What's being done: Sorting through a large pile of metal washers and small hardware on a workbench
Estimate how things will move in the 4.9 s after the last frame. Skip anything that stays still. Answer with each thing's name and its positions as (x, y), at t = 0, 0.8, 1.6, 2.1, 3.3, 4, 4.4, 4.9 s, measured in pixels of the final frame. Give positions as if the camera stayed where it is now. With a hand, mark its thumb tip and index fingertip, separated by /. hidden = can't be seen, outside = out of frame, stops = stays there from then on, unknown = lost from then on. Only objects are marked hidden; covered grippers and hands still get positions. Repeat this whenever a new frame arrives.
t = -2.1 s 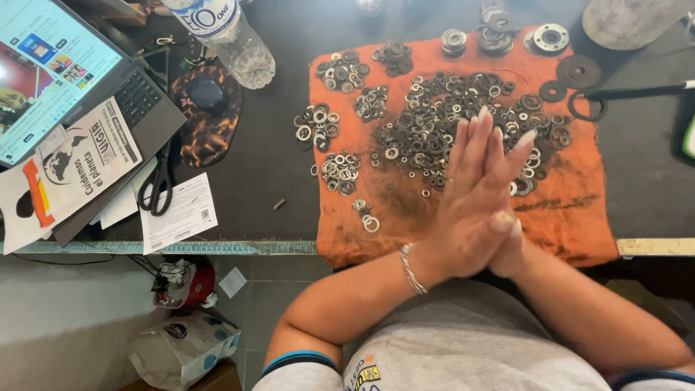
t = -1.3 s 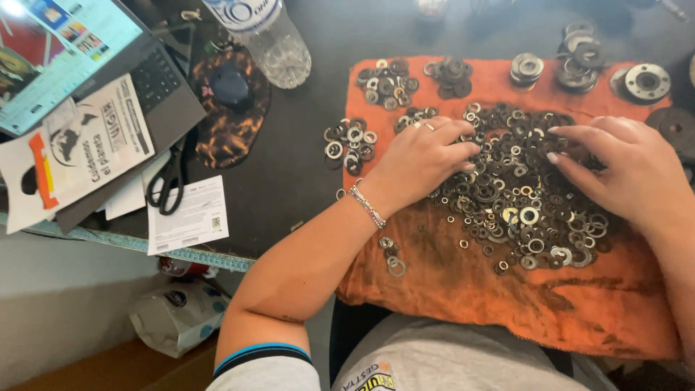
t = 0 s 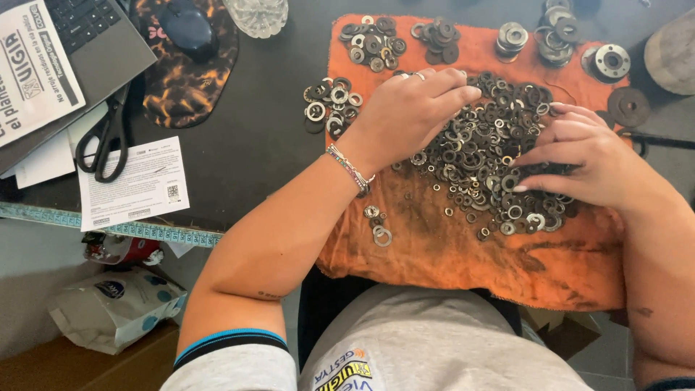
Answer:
left hand: (456, 106)/(473, 95) (458, 126)/(469, 117) (467, 169)/(481, 152) (467, 168)/(470, 159) (478, 143)/(503, 130) (476, 141)/(504, 128) (477, 141)/(504, 129) (477, 136)/(500, 124)
right hand: (522, 185)/(520, 161) (494, 178)/(491, 172) (521, 154)/(524, 144) (486, 175)/(487, 163) (618, 108)/(611, 102) (603, 117)/(601, 112) (619, 126)/(615, 121) (641, 103)/(652, 102)

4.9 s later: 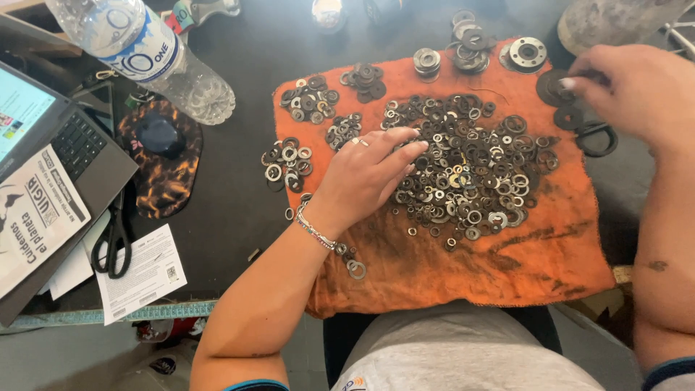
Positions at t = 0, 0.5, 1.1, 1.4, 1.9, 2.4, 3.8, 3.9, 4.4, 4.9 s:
thick dark metal washer: (576, 83) (562, 92) stops
left hand: (407, 160)/(421, 146) (400, 164)/(405, 149) (425, 198)/(423, 148) (427, 207)/(415, 172) (412, 191)/(413, 150) (381, 158)/(396, 161) (337, 121)/(333, 126) (331, 116)/(331, 120) (375, 163)/(370, 150) (389, 166)/(370, 159)
right hand: (572, 81)/(584, 76) (479, 141)/(488, 133) (457, 153)/(470, 148) (458, 167)/(456, 162) (454, 167)/(448, 160) (465, 161)/(459, 159) stops

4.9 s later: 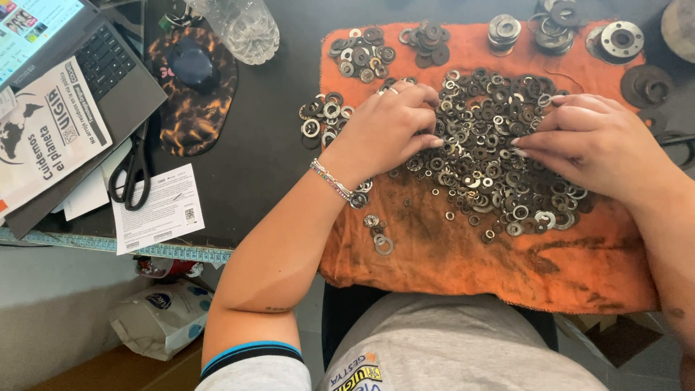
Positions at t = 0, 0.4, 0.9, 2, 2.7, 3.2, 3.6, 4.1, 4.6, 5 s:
left hand: (439, 141)/(419, 130) (423, 140)/(418, 134) (353, 63)/(351, 65) (425, 132)/(420, 117) (442, 145)/(433, 131) (442, 167)/(448, 141) (452, 161)/(454, 131) (460, 177)/(456, 134) (455, 193)/(464, 156) (469, 184)/(458, 159)
right hand: (523, 152)/(520, 144) (522, 152)/(520, 144) (524, 153)/(519, 146) (524, 154)/(517, 146) (530, 130)/(534, 124) (522, 149)/(521, 142) stops

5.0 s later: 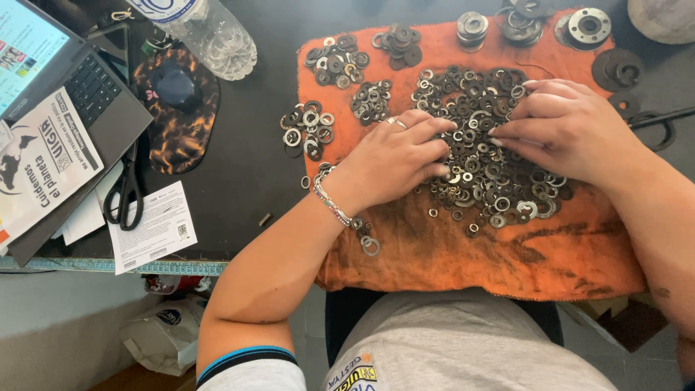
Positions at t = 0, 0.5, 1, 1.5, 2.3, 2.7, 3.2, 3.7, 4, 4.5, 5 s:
small silver washer: hidden hidden (434, 128) (368, 78) (336, 174) hidden hidden hidden hidden hidden hidden
left hand: (449, 180)/(436, 156) (432, 165)/(427, 161) (431, 131)/(431, 137) (370, 80)/(372, 89) (336, 172)/(329, 173) (378, 139)/(372, 133) (364, 172)/(368, 156) (373, 173)/(373, 165) (337, 182)/(339, 176) (367, 178)/(378, 169) (359, 137)/(393, 136)

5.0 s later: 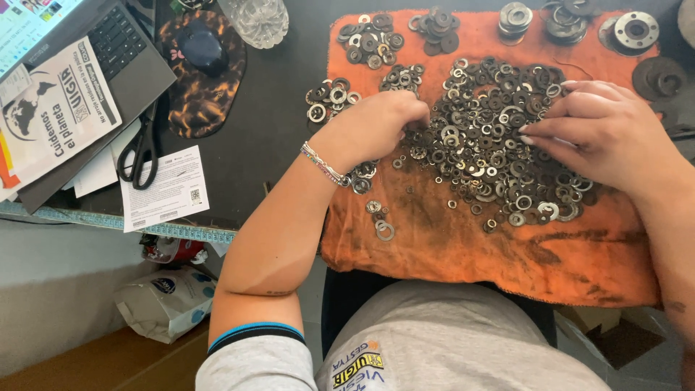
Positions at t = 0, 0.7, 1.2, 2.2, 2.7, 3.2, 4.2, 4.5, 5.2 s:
left hand: (385, 123)/(419, 126) (426, 141)/(422, 134) (428, 132)/(419, 131) (416, 139)/(408, 129) (391, 98)/(386, 89) (416, 123)/(414, 109) (455, 177)/(460, 152) (460, 182)/(466, 161) (457, 176)/(464, 156)
right hand: (529, 139)/(533, 134) (526, 140)/(529, 135) (528, 141)/(529, 136) (530, 140)/(531, 135) (529, 141)/(531, 135) (529, 141)/(532, 137) (512, 157)/(508, 148) (508, 175)/(502, 172) (505, 169)/(511, 165)

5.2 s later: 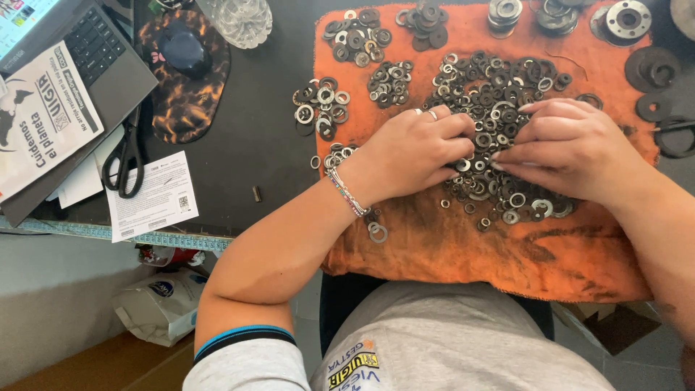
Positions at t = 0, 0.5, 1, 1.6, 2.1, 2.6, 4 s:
left hand: (449, 172)/(456, 152) (458, 146)/(449, 151) (454, 130)/(451, 133) (369, 37)/(372, 47) (350, 41)/(351, 50) (350, 44)/(351, 49) (367, 51)/(363, 63)
right hand: (498, 164)/(503, 160) (506, 162)/(506, 158) (511, 157)/(509, 151) (512, 155)/(511, 148) stops

